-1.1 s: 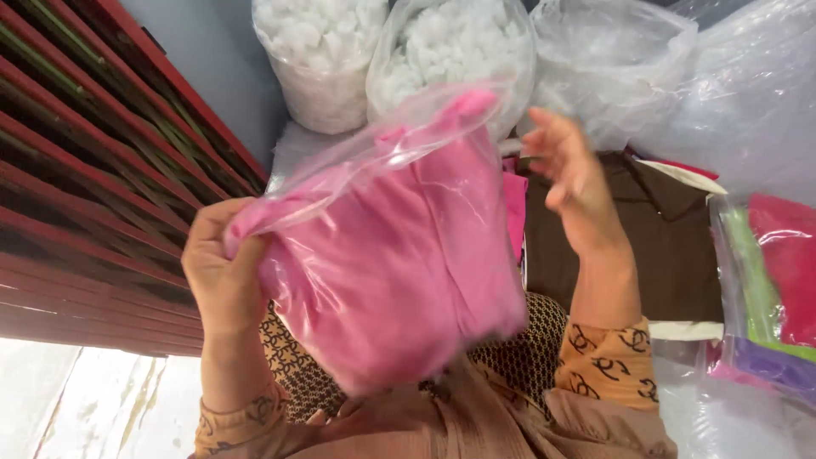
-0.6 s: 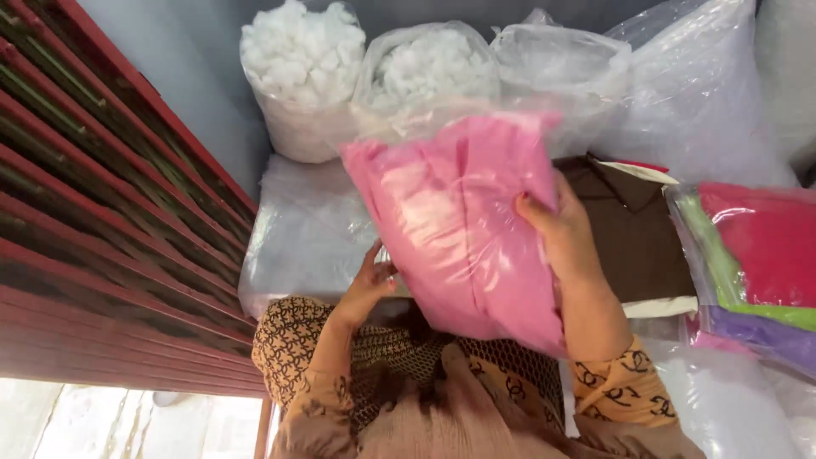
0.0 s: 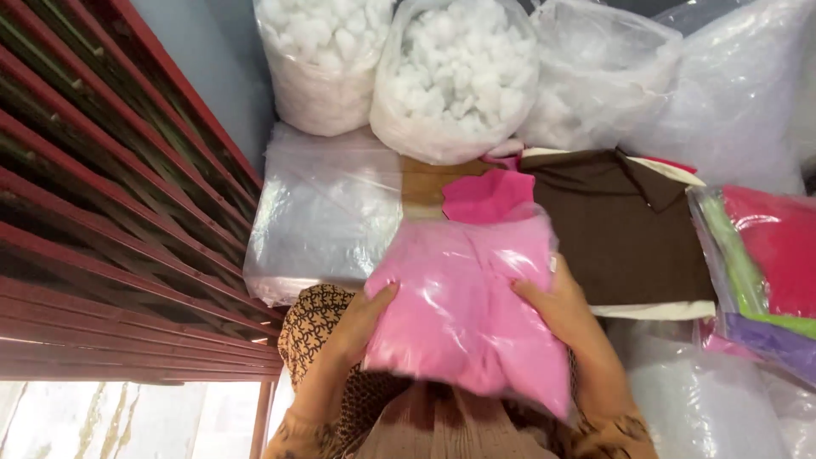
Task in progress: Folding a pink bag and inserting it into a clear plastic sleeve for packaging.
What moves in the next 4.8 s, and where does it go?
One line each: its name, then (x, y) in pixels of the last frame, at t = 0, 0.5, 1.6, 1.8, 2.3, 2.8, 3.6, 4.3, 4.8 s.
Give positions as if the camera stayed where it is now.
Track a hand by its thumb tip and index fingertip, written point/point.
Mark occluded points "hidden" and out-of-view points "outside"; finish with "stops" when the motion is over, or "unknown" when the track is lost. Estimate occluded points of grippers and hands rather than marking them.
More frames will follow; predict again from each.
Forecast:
pink fabric bag in clear plastic sleeve: (465, 306) (457, 306) (458, 298) (471, 305) (483, 314) (494, 174) (452, 220) (380, 183) (378, 199)
left hand: (405, 281)/(402, 292) (392, 261)/(391, 288) (385, 279)/(370, 284) (340, 249)/(405, 256) (431, 235)/(423, 257) (395, 195)/(390, 201) (374, 237)/(370, 211) (384, 281)/(387, 257) (376, 176)/(364, 154)
right hand: (514, 283)/(539, 240) (525, 259)/(538, 209) (531, 256)/(522, 243) (544, 296)/(551, 247) (541, 250)/(556, 246) (555, 203)/(578, 161) (540, 224)/(559, 189) (514, 170)/(530, 143) (404, 200)/(411, 178)

